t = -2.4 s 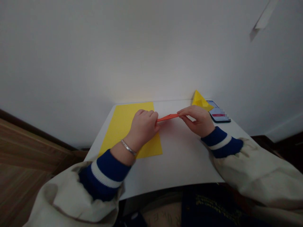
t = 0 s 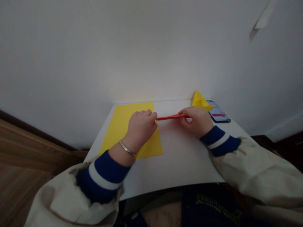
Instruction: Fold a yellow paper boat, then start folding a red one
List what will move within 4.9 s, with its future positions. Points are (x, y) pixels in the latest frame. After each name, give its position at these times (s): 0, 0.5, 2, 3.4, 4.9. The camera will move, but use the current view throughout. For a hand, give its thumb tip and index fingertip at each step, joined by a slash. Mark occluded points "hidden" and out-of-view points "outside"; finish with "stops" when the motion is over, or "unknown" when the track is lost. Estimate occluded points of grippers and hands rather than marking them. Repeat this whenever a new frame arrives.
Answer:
red folded paper: (169, 117) (165, 117) (170, 124) (172, 119) (174, 117)
left hand: (153, 121)/(153, 122) (150, 107)/(164, 120) (164, 128)/(169, 126) (169, 135)/(167, 136) (168, 134)/(167, 132)
right hand: (184, 118)/(181, 117) (177, 121)/(175, 121) (176, 125)/(176, 127) (174, 135)/(172, 136) (172, 132)/(172, 132)

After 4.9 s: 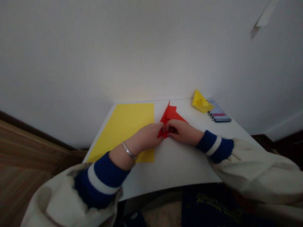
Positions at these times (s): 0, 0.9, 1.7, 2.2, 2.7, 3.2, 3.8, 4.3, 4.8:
left hand: (164, 136)/(163, 134) (163, 139)/(165, 135) (163, 136)/(165, 134) (160, 136)/(164, 135) (161, 137)/(163, 137) (165, 134)/(163, 133) (158, 130)/(157, 132) (160, 130)/(161, 129) (158, 126)/(160, 121)
right hand: (169, 134)/(168, 133) (168, 137)/(165, 139) (168, 138)/(166, 139) (173, 134)/(171, 138) (170, 135)/(168, 135) (169, 133)/(169, 132) (174, 130)/(169, 127) (172, 131)/(166, 127) (175, 122)/(173, 106)

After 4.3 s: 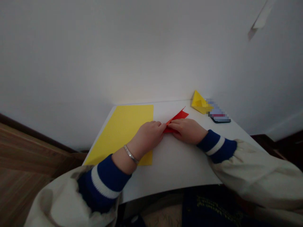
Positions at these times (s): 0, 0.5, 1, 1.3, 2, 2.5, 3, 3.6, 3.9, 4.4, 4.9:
red folded paper: (174, 120) (167, 116) (163, 121) (161, 120) (165, 124) (160, 117) (154, 125) (153, 125) (153, 125) (151, 126) (150, 128)
flat yellow paper sheet: (126, 132) (126, 132) (126, 132) (126, 132) (119, 131) (117, 133) stops
left hand: (162, 131)/(163, 130) (160, 127)/(161, 122) (164, 130)/(163, 131) (166, 128)/(164, 130) (161, 126)/(167, 120) (163, 127)/(169, 120) (165, 135)/(165, 131) (169, 136)/(169, 134) (169, 136)/(169, 137) (170, 135)/(168, 133) (168, 137)/(171, 136)
right hand: (173, 132)/(167, 129) (176, 123)/(174, 107) (172, 132)/(166, 125) (171, 138)/(165, 126) (174, 129)/(172, 128) (175, 127)/(173, 128) (173, 132)/(171, 131) (173, 136)/(172, 136) (173, 134)/(171, 135) (171, 134)/(172, 133) (174, 135)/(177, 133)

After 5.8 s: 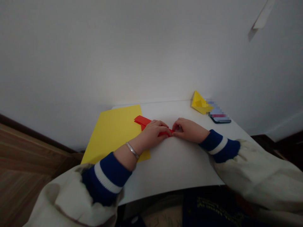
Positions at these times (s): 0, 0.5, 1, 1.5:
red folded paper: (151, 126) (151, 126) (146, 123) (139, 121)
left hand: (168, 135)/(171, 135) (167, 134)/(168, 128) (171, 135)/(168, 129) (169, 127)/(166, 127)

